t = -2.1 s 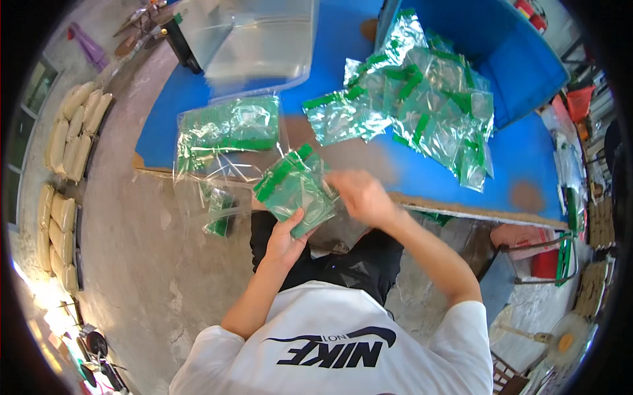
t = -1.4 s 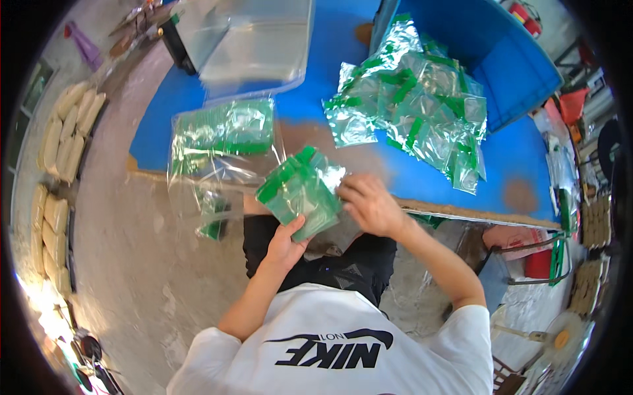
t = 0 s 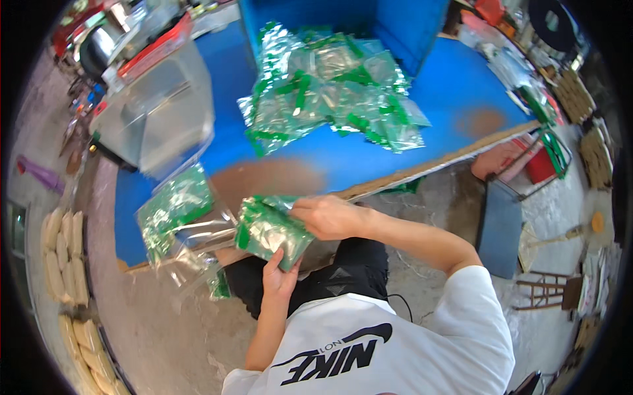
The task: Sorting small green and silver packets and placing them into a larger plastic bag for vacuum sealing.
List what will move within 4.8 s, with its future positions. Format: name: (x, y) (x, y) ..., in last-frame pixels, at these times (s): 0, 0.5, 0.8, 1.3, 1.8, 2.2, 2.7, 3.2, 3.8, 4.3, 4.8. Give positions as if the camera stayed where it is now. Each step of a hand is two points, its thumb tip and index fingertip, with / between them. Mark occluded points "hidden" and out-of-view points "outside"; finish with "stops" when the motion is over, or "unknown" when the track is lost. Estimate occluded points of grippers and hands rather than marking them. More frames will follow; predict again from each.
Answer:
stack of green and silver packets: (272, 231) (272, 231) (270, 230) (259, 231) (260, 234) (265, 228) (265, 225) (268, 227) (259, 226) (265, 225) (269, 226)
left hand: (280, 249)/(280, 236) (271, 253)/(273, 239) (269, 251)/(271, 235) (266, 253)/(262, 238) (266, 257)/(263, 242) (270, 252)/(269, 237) (268, 252)/(270, 234) (268, 257)/(272, 238) (266, 256)/(267, 238) (271, 257)/(269, 240) (278, 256)/(273, 238)
right hand: (313, 212)/(301, 201) (333, 135)/(358, 115) (300, 129)/(312, 125) (302, 228)/(287, 208) (285, 187)/(281, 170) (300, 159)/(301, 138) (310, 177)/(310, 162) (322, 200)/(312, 183) (285, 191)/(288, 192) (292, 188)/(292, 179) (295, 150)/(296, 134)

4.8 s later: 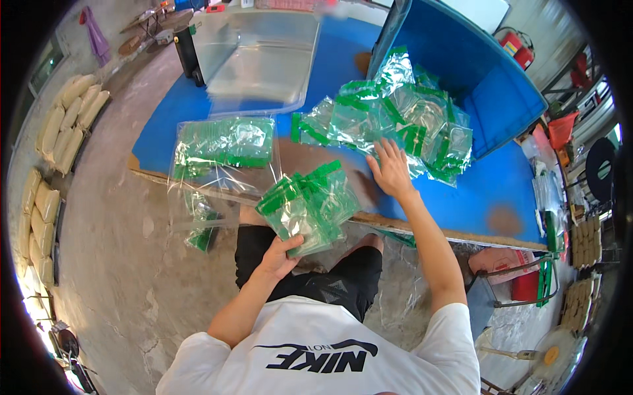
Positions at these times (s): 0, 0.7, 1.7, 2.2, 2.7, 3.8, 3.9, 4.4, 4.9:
stack of green and silver packets: (307, 209) (313, 209) (337, 160) (334, 165) (334, 167) (328, 180) (325, 196) (334, 221) (353, 186)
left hand: (301, 240)/(301, 222) (307, 238)/(307, 219) (333, 197)/(323, 145) (332, 194)/(315, 136) (319, 155)/(319, 117) (331, 211)/(330, 173) (328, 221)/(330, 187) (315, 235)/(315, 180) (256, 218)/(241, 180)
right hand: (369, 162)/(374, 150) (354, 163)/(355, 151) (332, 197)/(360, 152) (329, 193)/(352, 157) (331, 195)/(351, 162) (333, 210)/(349, 172) (339, 215)/(345, 189) (348, 238)/(350, 211) (346, 214)/(383, 176)

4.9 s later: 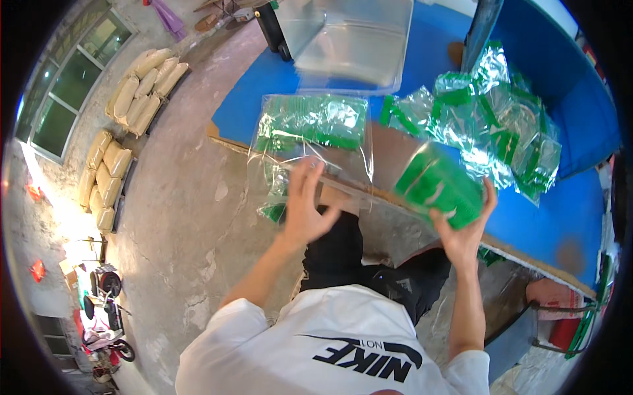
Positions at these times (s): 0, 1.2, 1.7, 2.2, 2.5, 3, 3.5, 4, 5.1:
stack of green and silver packets: (440, 186) (359, 128) (355, 122) (364, 126) (366, 126) (380, 127) (362, 125) (369, 124) hidden
large clear plastic bag: (313, 140) (353, 144) (352, 145) (365, 150) (368, 152) (375, 160) (366, 161) stops
left hand: (336, 203)/(326, 163) (404, 157)/(402, 150) (311, 116)/(310, 106) (313, 124)/(316, 114) (320, 128)/(317, 113) (334, 162)/(337, 118) (325, 170)/(334, 116) (349, 148)/(350, 105) (346, 156)/(354, 111)
right hand: (429, 215)/(472, 180) (373, 143)/(382, 131) (360, 120)/(392, 133) (364, 121)/(364, 127) (369, 144)/(381, 148) (364, 181)/(390, 152) (379, 143)/(394, 130) (377, 163)/(390, 142) (346, 196)/(347, 168)

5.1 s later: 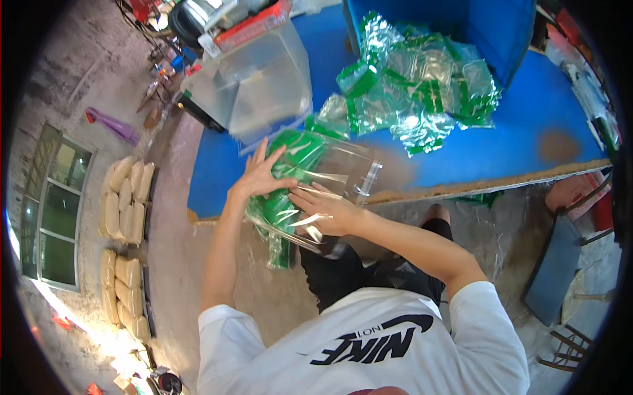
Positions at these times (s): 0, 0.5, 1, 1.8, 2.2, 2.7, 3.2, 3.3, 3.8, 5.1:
large clear plastic bag: (305, 185) (295, 193) (241, 192) stops
stack of green and silver packets: hidden hidden hidden (327, 194) (328, 204) (344, 203) (342, 206) (339, 208) (333, 208) (338, 219)
left hand: (294, 188)/(284, 148) (291, 190)/(295, 164) (328, 222)/(340, 223) (336, 220)/(333, 213) (335, 224)/(335, 218) (350, 222)/(351, 214) (347, 222)/(348, 213) (343, 224)/(345, 214) (340, 228)/(340, 217) (341, 239)/(342, 225)
right hand: (308, 221)/(297, 198) (367, 126)/(368, 105) (362, 197)/(364, 174) (361, 205)/(357, 191) (359, 199)/(356, 179) (377, 208)/(373, 192) (385, 166)/(392, 153) (387, 168)/(398, 153) (367, 157)/(373, 140) (405, 134)/(376, 128)

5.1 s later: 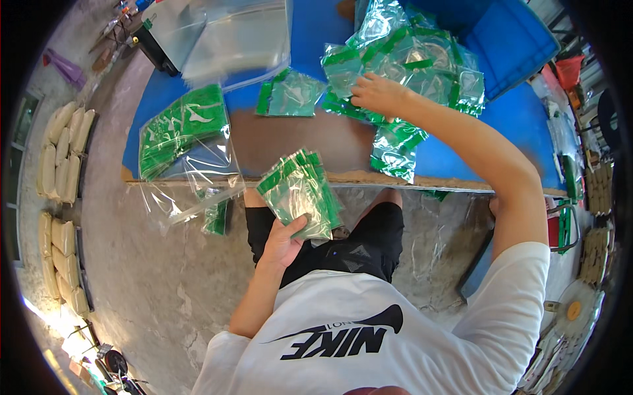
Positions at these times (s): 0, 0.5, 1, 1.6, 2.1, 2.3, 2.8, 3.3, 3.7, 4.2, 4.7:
stack of green and silver packets: (300, 194) (311, 188) (308, 177) (301, 189) (284, 205) (273, 208) (274, 201) (266, 195) (276, 191) (301, 187) (290, 190)
green and silver packet: (352, 108) (346, 101) (346, 101) (346, 101) (328, 152) (309, 171) (281, 174) hidden hidden hidden hidden
green and silver packet: (395, 153) (395, 153) (395, 153) (323, 168) hidden hidden hidden hidden hidden hidden hidden
left hand: (302, 217)/(302, 199) (318, 208)/(317, 192) (304, 190)/(315, 182) (306, 205)/(308, 193) (290, 228)/(285, 202) (285, 233)/(280, 201) (285, 229)/(271, 198) (269, 215)/(276, 199) (282, 217)/(282, 200) (301, 214)/(295, 193) (288, 213)/(288, 191)
right hand: (384, 115)/(354, 101) (406, 97)/(404, 89) (330, 215)/(320, 203) (343, 182)/(331, 166) (342, 181)/(339, 165) (328, 160)/(324, 161) (282, 152)/(287, 166) (313, 168)/(296, 156) (330, 175)/(315, 164) (376, 90)/(372, 73) (352, 103)/(364, 86)

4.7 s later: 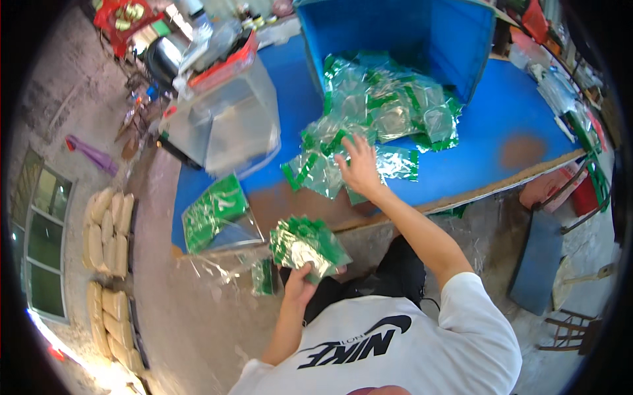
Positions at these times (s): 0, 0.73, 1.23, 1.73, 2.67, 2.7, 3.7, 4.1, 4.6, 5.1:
stack of green and silver packets: (307, 247) (311, 242) (319, 241) (301, 251) (293, 248) (296, 249) (302, 248) (299, 253) (296, 250) (299, 246)
green and silver packet: hidden hidden hidden hidden hidden hidden (316, 149) (316, 178) (300, 230) hidden
left hand: (307, 265)/(307, 248) (314, 263)/(313, 246) (316, 264)/(319, 249) (301, 272)/(306, 256) (295, 272)/(294, 256) (297, 272)/(295, 255) (298, 277)/(304, 259) (299, 272)/(301, 256) (289, 276)/(296, 256) (297, 267)/(299, 253)
right hand: (335, 164)/(343, 145) (340, 237)/(336, 223) (339, 194)/(338, 195) (328, 194)/(326, 171) (310, 175)/(315, 165) (316, 166)/(324, 152) (318, 220)/(318, 211) (328, 205)/(321, 173) (308, 221)/(312, 220) (309, 225)/(313, 206)

